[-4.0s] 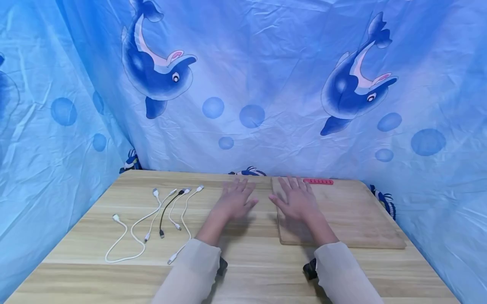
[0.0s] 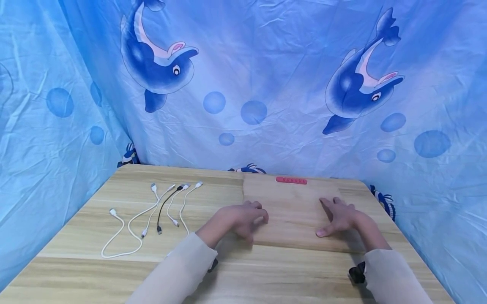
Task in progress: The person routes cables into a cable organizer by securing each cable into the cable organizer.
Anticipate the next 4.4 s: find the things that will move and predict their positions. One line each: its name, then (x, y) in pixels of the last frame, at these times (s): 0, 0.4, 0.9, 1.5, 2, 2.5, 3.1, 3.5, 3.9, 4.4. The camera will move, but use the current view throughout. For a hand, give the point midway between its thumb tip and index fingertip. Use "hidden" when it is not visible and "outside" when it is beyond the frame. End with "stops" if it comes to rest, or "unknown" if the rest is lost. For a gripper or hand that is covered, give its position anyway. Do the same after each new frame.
wooden board with red cable organizer: (298, 209) (287, 208) (275, 209) (262, 209) (256, 209) stops
left hand: (254, 237) (242, 238) (226, 237) (212, 237) (204, 236) (199, 236) (201, 237) (201, 237) (206, 227) (199, 197)
right hand: (318, 218) (309, 218) (299, 221) (286, 221) (282, 223) (279, 224) unknown

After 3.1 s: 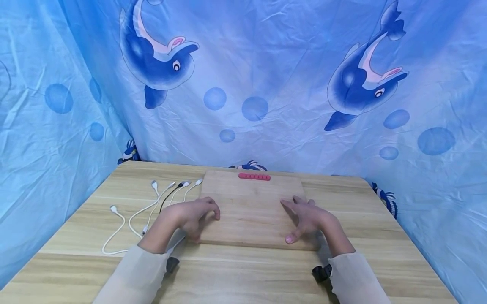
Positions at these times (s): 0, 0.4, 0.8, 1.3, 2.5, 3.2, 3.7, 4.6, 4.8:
medium-length white USB cable: (185, 198) (185, 198) (185, 198) (185, 198) (180, 214) (180, 214) (178, 215) (181, 212) (185, 210)
left hand: (202, 235) (201, 235) (206, 225) (200, 195) (188, 186) (193, 186) (192, 184) (198, 170) (202, 166)

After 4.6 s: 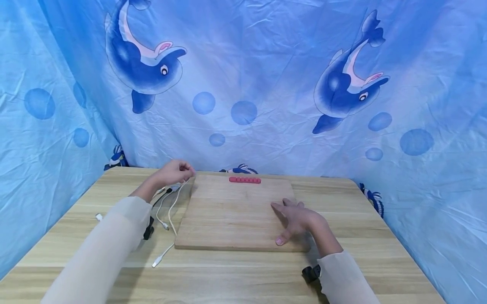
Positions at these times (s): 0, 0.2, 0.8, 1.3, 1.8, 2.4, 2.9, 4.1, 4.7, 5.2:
medium-length white USB cable: (170, 217) (174, 215) (184, 210) (193, 202) (203, 199) (222, 200) (241, 204) (263, 206) stops
left hand: (188, 174) (192, 170) (205, 160) (216, 155) (220, 153) (223, 152) (233, 161) (252, 171) stops
right hand: (270, 224) (265, 220) (226, 199) (205, 197) (199, 196) (216, 196) (235, 202) (260, 206) stops

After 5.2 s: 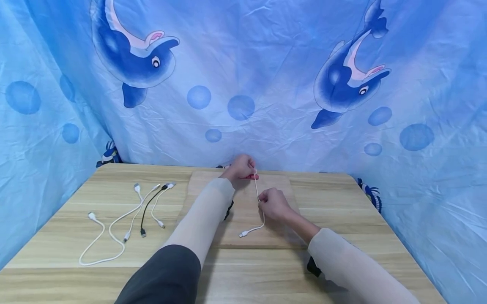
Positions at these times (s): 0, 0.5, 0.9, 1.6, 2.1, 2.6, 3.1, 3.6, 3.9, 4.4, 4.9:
left hand: (251, 171) (249, 171) (249, 172) (248, 163) (235, 159) (217, 165) (188, 173) (169, 180) (170, 183) (165, 185) (168, 187)

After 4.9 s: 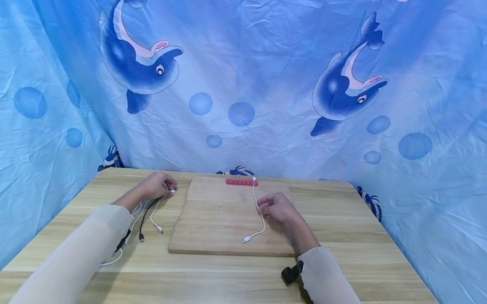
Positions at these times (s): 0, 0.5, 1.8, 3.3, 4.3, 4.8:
short white USB cable: (154, 210) (150, 206) (151, 204) (172, 183) (220, 174) (230, 175)
left hand: (169, 191) (170, 193) (171, 189) (188, 154) (224, 143) (231, 148)
right hand: (255, 209) (254, 209) (254, 210) (252, 210) (235, 189) (223, 179)

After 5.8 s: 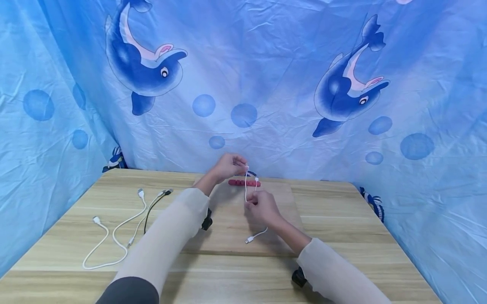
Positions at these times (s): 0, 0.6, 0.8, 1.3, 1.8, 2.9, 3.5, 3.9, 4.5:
left hand: (242, 167) (247, 176) stops
right hand: (241, 204) (250, 211) stops

